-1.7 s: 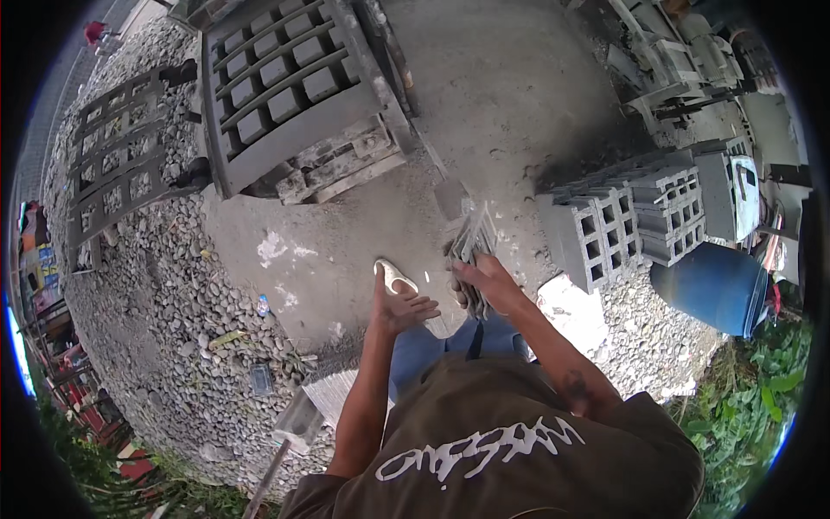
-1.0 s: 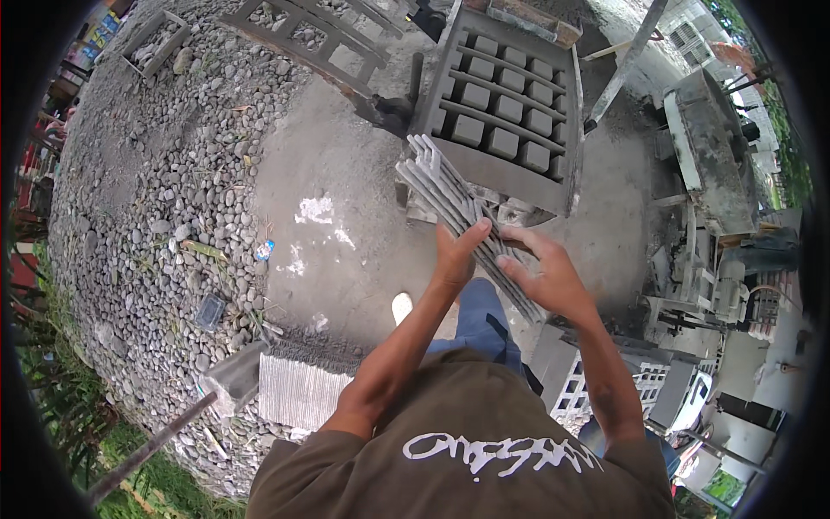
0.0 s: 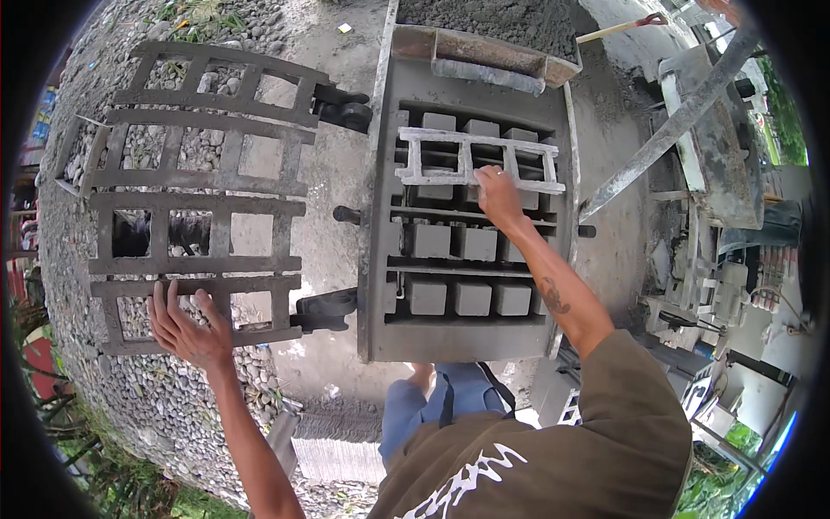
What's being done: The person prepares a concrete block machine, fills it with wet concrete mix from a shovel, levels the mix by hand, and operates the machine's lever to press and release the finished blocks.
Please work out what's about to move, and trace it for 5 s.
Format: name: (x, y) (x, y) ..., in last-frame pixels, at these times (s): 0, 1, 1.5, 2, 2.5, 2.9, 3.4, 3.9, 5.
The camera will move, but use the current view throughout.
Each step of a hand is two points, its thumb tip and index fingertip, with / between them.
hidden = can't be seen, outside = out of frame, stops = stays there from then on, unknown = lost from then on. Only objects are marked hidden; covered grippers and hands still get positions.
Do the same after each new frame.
ladder-shaped metal mold plates: (477, 160) (467, 294) (460, 303) hidden hidden hidden hidden hidden hidden
metal concrete feed box with handle: (482, 36) (482, 36) (482, 36) (482, 36) (496, 31) (490, 125) (499, 282) (509, 273) (517, 235)
left hand: (194, 290)/(170, 281) (196, 283)/(170, 275) (194, 293)/(172, 285) (197, 300)/(174, 293) (184, 288)/(158, 278) (190, 287)/(165, 275) (206, 272)/(181, 256) (247, 291)/(231, 277) (459, 354)/(451, 331)
right hand: (483, 184)/(475, 171) (447, 346)/(459, 318) (468, 352)/(468, 333) (477, 104)/(493, 78) (474, 90)/(477, 81) (466, 211)/(471, 199) (454, 346)/(463, 325) unknown

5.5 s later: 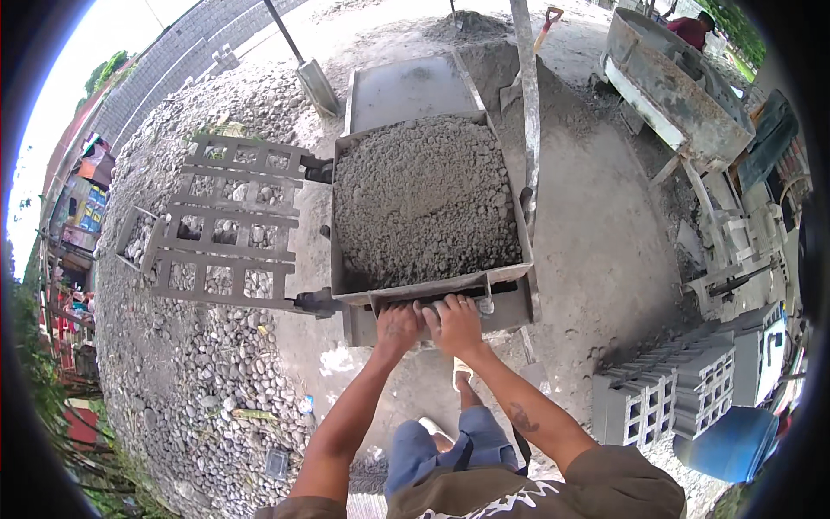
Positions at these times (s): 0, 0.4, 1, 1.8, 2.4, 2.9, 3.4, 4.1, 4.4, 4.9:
metal concrete feed box with handle: (425, 210) (434, 221) (423, 208) (435, 191) (436, 225) (424, 125) (424, 155) (434, 229) (427, 227) (422, 221)
left hand: (419, 304)/(414, 316) (425, 312)/(421, 318) (420, 282)/(418, 294) (428, 268)/(421, 281) (428, 321)/(427, 329) (416, 176)/(411, 192) (417, 221)/(408, 237) (436, 317)/(433, 331) (434, 319)/(431, 324) (439, 314)/(438, 326)
right hand: (428, 310)/(436, 306) (437, 305)/(450, 316) (434, 275)/(444, 282) (438, 265)/(449, 273) (457, 316)/(467, 324) (439, 175)/(450, 184) (439, 220)/(450, 228) (463, 315)/(473, 322) (431, 325)/(433, 322) (393, 260)/(394, 245)

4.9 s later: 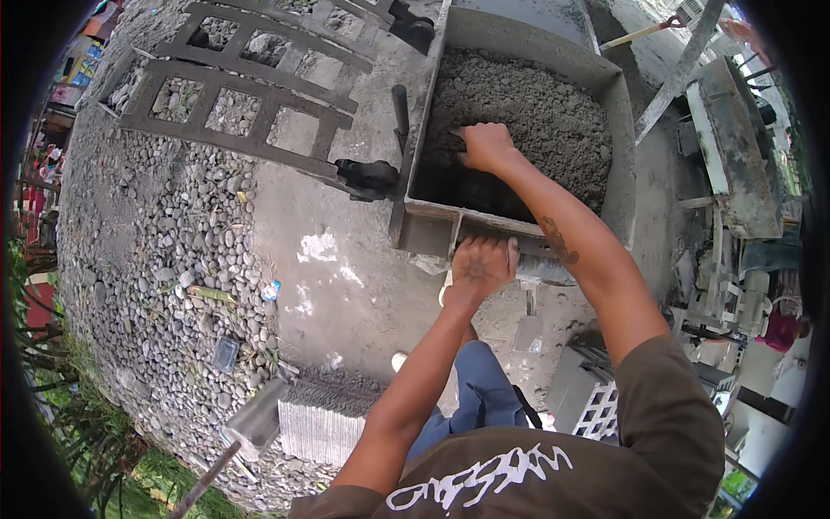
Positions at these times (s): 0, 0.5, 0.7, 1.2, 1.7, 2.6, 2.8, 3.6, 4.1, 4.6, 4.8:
metal concrete feed box with handle: (519, 132) (518, 131) (522, 130) (522, 129) (522, 130) (543, 139) (553, 140) (569, 173) (535, 144) (551, 33) (551, 39)
left hand: (512, 243)/(500, 255) (517, 243)/(505, 256) (518, 243)/(505, 255) (516, 239)/(502, 253) (513, 234)/(500, 245) (507, 237)/(490, 248) (517, 238)/(501, 244) (508, 261)/(487, 265) (505, 243)/(495, 254) (532, 59)/(514, 71) (526, 87)/(506, 99)
right hand: (462, 159)/(466, 144) (472, 157)/(478, 141) (474, 148)/(480, 134) (476, 144)/(476, 132) (515, 167)/(513, 157) (491, 174)/(496, 166) (477, 196)/(481, 170) (493, 210)/(490, 199) (531, 246)/(536, 259) (549, 67)/(549, 81) (542, 96)/(543, 112)

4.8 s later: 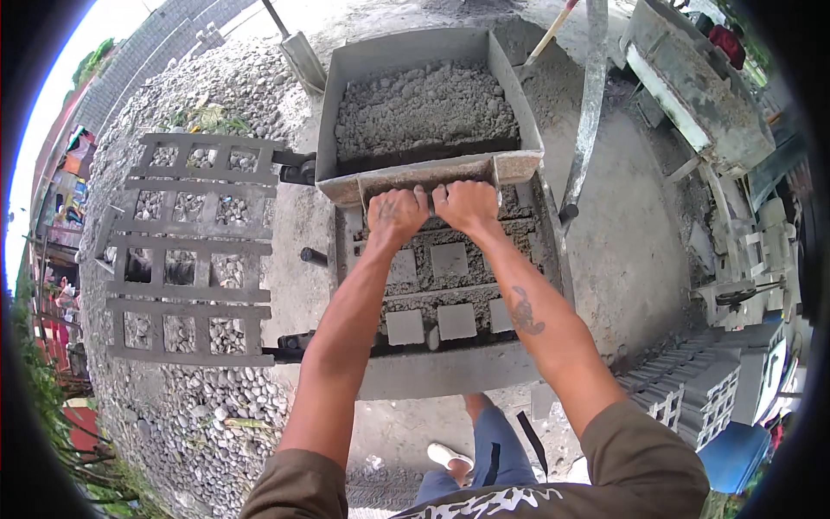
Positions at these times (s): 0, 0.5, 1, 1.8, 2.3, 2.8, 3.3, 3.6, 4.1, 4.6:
metal concrete feed box with handle: (425, 114) (455, 313) (444, 281) (435, 161) (440, 285) (432, 171) (426, 136) (449, 311) (448, 287) (420, 108)
left hand: (418, 188)/(407, 208) (457, 425)/(443, 402) (441, 409)/(438, 416) (427, 263)/(414, 279) (436, 391)/(429, 392) (427, 269)/(423, 279) (422, 226)/(408, 245) (446, 409)/(434, 402) (444, 411)/(440, 413) (412, 175)/(405, 194)
right hand: (440, 189)/(453, 201) (472, 402)/(482, 393) (470, 396)/(479, 402) (452, 263)/(463, 269) (464, 381)/(475, 381) (464, 267)/(474, 275) (451, 224)/(463, 232) (473, 425)/(479, 412) (483, 402)/(489, 406) (443, 172)/(453, 184)

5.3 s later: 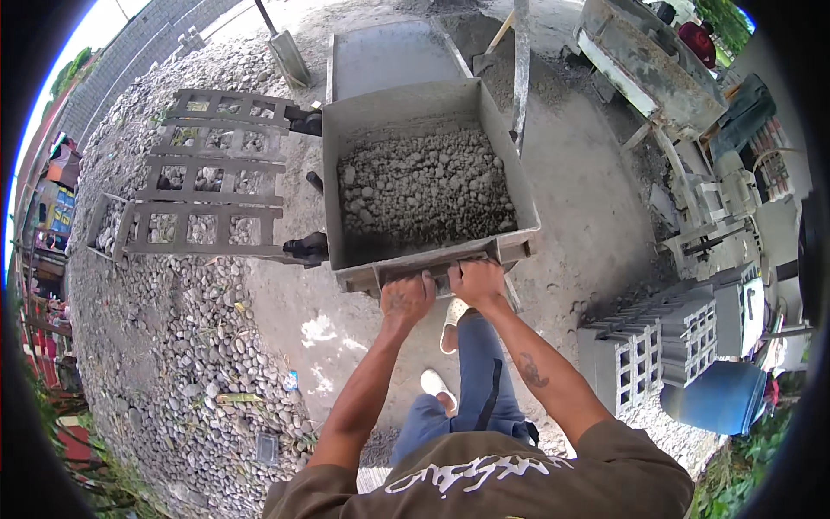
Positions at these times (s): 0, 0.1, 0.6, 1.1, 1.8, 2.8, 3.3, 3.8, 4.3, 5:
metal concrete feed box with handle: (423, 179) (424, 174) (423, 163) (435, 163) (427, 166) (424, 165) (422, 167) stops
left hand: (427, 274)/(420, 283) (426, 260)/(419, 274) (420, 251)/(413, 260) (423, 250)/(414, 262) (413, 251)/(403, 260) (410, 252)/(400, 260) (422, 251)/(411, 259) (420, 250)/(410, 261) (421, 253)/(413, 264) (420, 262)/(413, 274)
right hand: (454, 265)/(461, 274) (453, 252)/(461, 262) (446, 243)/(451, 252) (565, 275)/(565, 274) (533, 477)/(531, 476) (562, 443)/(556, 443) (567, 443)/(563, 442) (550, 484)/(547, 483) (604, 398)/(602, 397) (460, 304)/(459, 293)

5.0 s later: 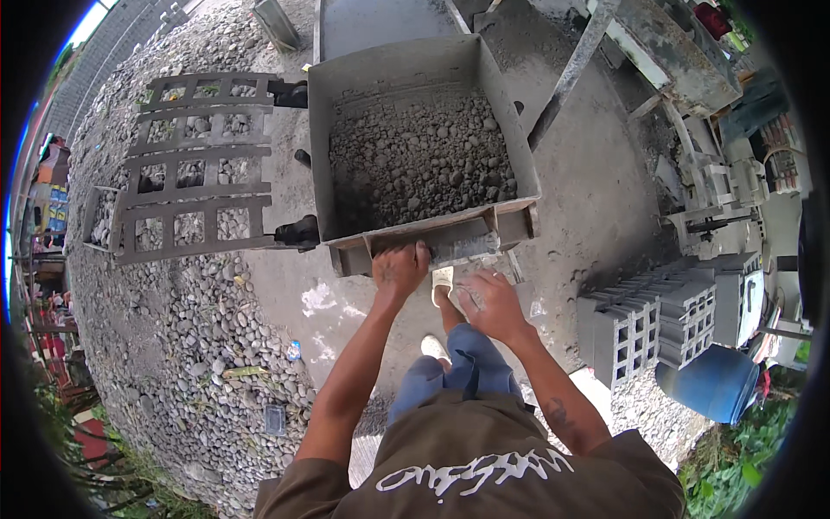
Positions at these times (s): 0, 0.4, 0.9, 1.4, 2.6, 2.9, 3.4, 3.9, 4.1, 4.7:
metal concrete feed box with handle: (418, 145) (420, 150) (423, 158) (397, 40) (419, 150) (412, 90) (394, 56) (401, 57) (397, 52) (407, 64)
left hand: (420, 244)/(413, 256) (423, 253)/(417, 264) (425, 257)/(419, 266) (393, 91)/(389, 105) (427, 247)/(419, 257) (414, 172)/(412, 181) (405, 129)/(401, 143) (403, 131)/(401, 146) (404, 123)/(401, 140) (405, 128)/(397, 149)
right hand: (461, 293)/(460, 282) (445, 246)/(454, 250) (449, 249)/(459, 258) (413, 90)/(420, 100) (449, 242)/(457, 247) (435, 170)/(442, 176) (401, 112)/(404, 116) (356, 101)/(346, 91) (418, 81)/(411, 75) (421, 130)/(440, 144)

